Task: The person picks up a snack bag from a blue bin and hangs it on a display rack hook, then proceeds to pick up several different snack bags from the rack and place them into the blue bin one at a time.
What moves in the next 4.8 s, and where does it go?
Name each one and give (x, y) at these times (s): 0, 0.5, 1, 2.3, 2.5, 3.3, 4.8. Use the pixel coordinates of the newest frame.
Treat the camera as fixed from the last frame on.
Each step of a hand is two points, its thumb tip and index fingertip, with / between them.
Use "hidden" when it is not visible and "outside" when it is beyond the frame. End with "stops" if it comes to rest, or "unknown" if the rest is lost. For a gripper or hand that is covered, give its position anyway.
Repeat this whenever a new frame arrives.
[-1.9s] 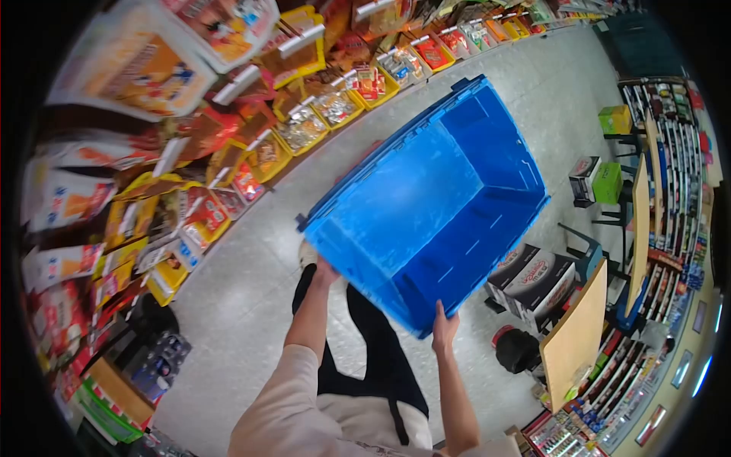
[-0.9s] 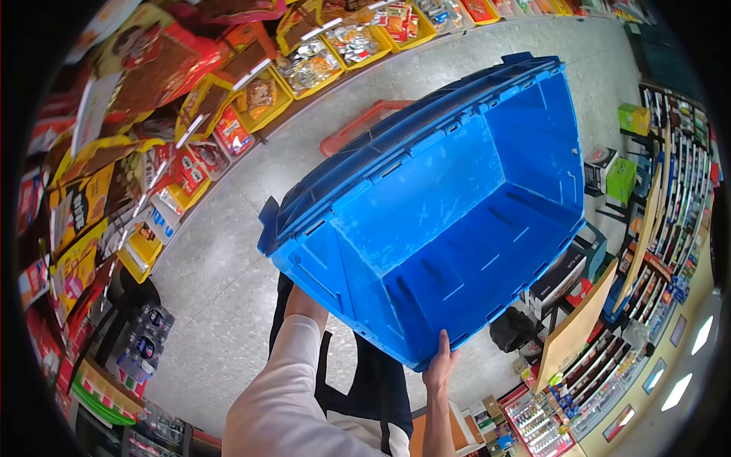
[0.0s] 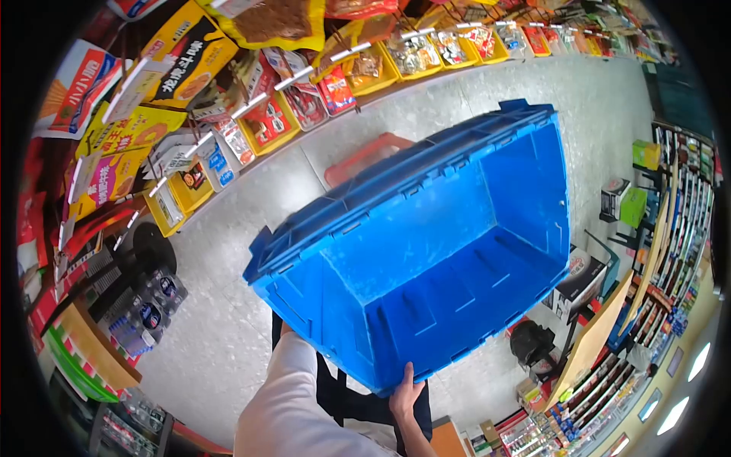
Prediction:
blue plastic bin: (420, 242) (449, 239) stops
left hand: (362, 271)/(372, 271) (280, 257)/(288, 260) (192, 424)/(192, 416) unknown
right hand: (408, 364)/(411, 357) (410, 361)/(409, 351) (419, 401)/(455, 392) unknown

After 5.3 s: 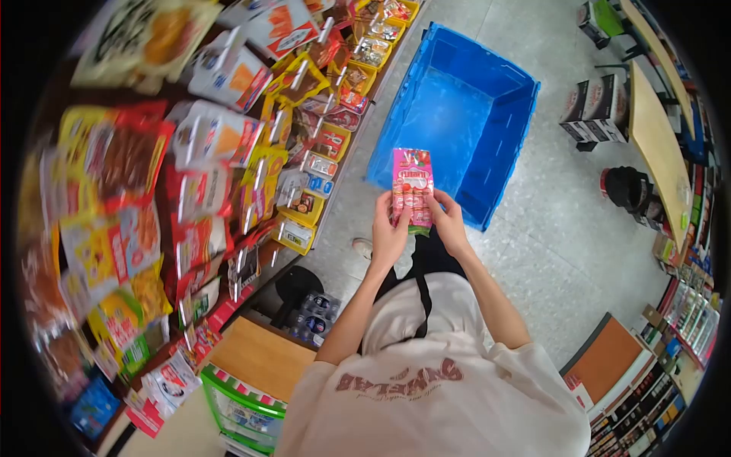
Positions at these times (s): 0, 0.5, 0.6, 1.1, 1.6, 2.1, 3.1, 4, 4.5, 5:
pink snack bag: (412, 190) (431, 115) (434, 104) (435, 85) (432, 91) stops
blue mint candy bag: (94, 408) (94, 408) (94, 408) (94, 408) (94, 408) (94, 408) (93, 409) (109, 438) (154, 417) (293, 346)
left hand: (407, 206)/(396, 191) (429, 118)/(420, 115) (433, 111)/(422, 107) (435, 98)/(425, 84) (453, 152)/(452, 145) (288, 311)/(287, 309) (149, 451)/(143, 447) outside/(134, 450) (196, 434)/(182, 428) (318, 368)/(302, 357)
right hand: (429, 196)/(424, 191) (437, 122)/(436, 124) (441, 111)/(440, 114) (441, 94)/(441, 98) (454, 134)/(452, 133) (362, 171)/(360, 165) (98, 419)/(92, 406) (103, 447)/(102, 440) (154, 424)/(150, 416) (320, 349)/(313, 333)

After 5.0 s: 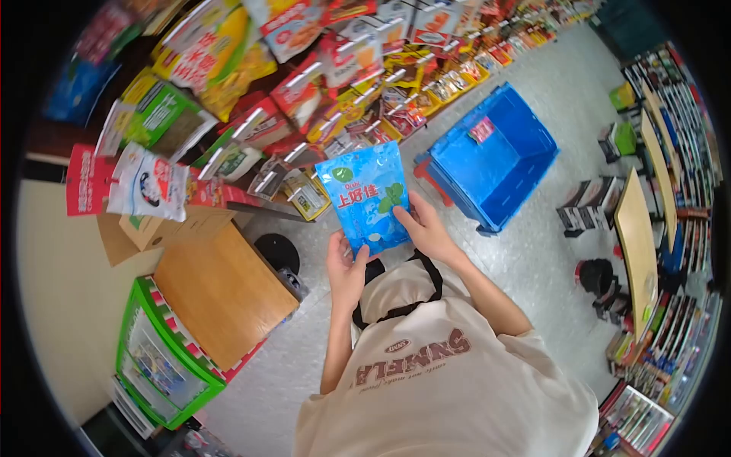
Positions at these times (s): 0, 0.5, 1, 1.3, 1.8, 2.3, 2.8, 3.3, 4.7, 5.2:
blue mint candy bag: (365, 199) (494, 212) (497, 176) (473, 161) (445, 167) stops
left hand: (367, 246)/(353, 228) (487, 245)/(480, 235) (501, 200)/(489, 197) (484, 178)/(470, 182) (456, 180)/(446, 189) (476, 171)/(460, 177) (480, 190)/(476, 185) (301, 266)/(290, 258) (70, 142)/(56, 145) (72, 142)/(60, 146)
right hand: (395, 211)/(390, 198) (511, 229)/(510, 219) (514, 188)/(513, 183) (490, 170)/(488, 167) (462, 174)/(460, 171) (474, 176)/(472, 170) (502, 169)/(499, 164) (343, 220)/(328, 205) unknown

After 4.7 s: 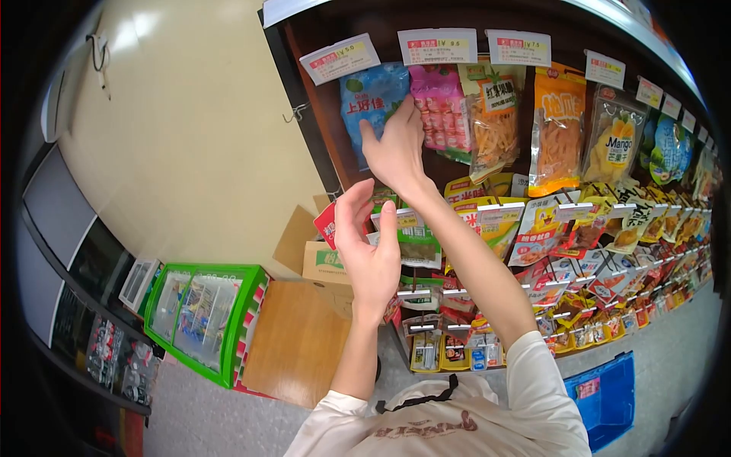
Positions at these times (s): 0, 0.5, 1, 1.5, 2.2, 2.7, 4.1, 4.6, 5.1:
blue mint candy bag: (372, 109) (374, 116) (378, 119) (383, 133) (357, 164) (406, 336) (551, 424) (541, 426) (561, 426)
left hand: (389, 204)/(373, 183) (391, 207)/(375, 188) (378, 205)/(367, 188) (376, 196)/(349, 175) (343, 235)/(330, 211) (384, 388)/(371, 361) (544, 442)/(535, 440) (537, 443)/(525, 441) (575, 436)/(573, 431)
right hand: (365, 124)/(411, 95) (383, 116)/(399, 104) (386, 105)/(392, 103) (404, 90)/(402, 98) (397, 123)/(383, 129) (440, 371)/(443, 345) (554, 435)/(554, 432) (541, 439)/(542, 435) (569, 434)/(572, 428)

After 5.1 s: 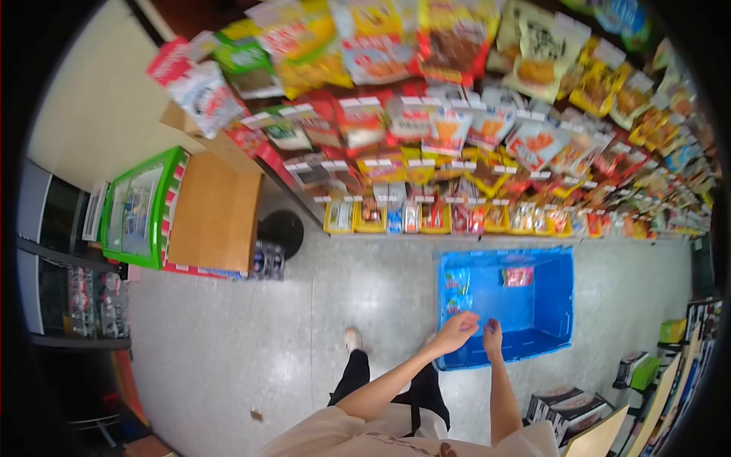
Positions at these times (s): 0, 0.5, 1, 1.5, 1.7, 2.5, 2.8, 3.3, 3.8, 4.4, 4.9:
pink snack bag: outside outside outside outside outside outside outside outside outside (290, 279) (388, 371)
left hand: (477, 326)/(478, 318) (281, 266)/(284, 261) (165, 113)/(164, 100) outside outside outside outside outside (173, 21)/(183, 10) (279, 295)/(282, 272) (376, 380)/(377, 360)
right hand: (485, 325)/(490, 319) (342, 317)/(345, 308) (206, 119)/(217, 91) outside outside outside outside outside (198, 13)/outside (300, 306)/(312, 291) (387, 392)/(403, 381)

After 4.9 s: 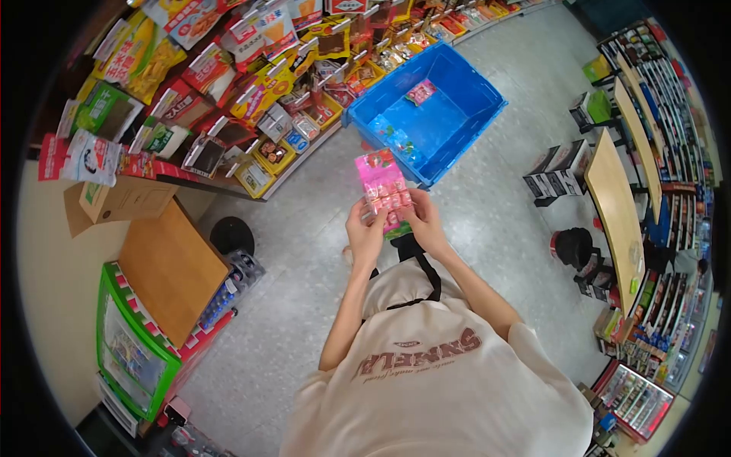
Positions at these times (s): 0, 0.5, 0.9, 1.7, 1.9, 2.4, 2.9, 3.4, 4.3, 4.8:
pink snack bag: (385, 192) (425, 115) (402, 116) (396, 118) (399, 116) (399, 118) (399, 118) (399, 118) hidden hidden
left hand: (384, 208)/(370, 196) (427, 128)/(414, 125) (410, 123)/(400, 125) (406, 125)/(399, 125) (409, 120)/(404, 118) (414, 134)/(405, 128) (238, 196)/(233, 193) (84, 157)/(85, 151) unknown
right hand: (402, 209)/(405, 191) (440, 121)/(438, 115) (417, 118)/(414, 115) (411, 124)/(409, 119) (413, 123)/(409, 118) (421, 109)/(416, 105) (274, 141)/(265, 142) (126, 134)/(118, 130) unknown

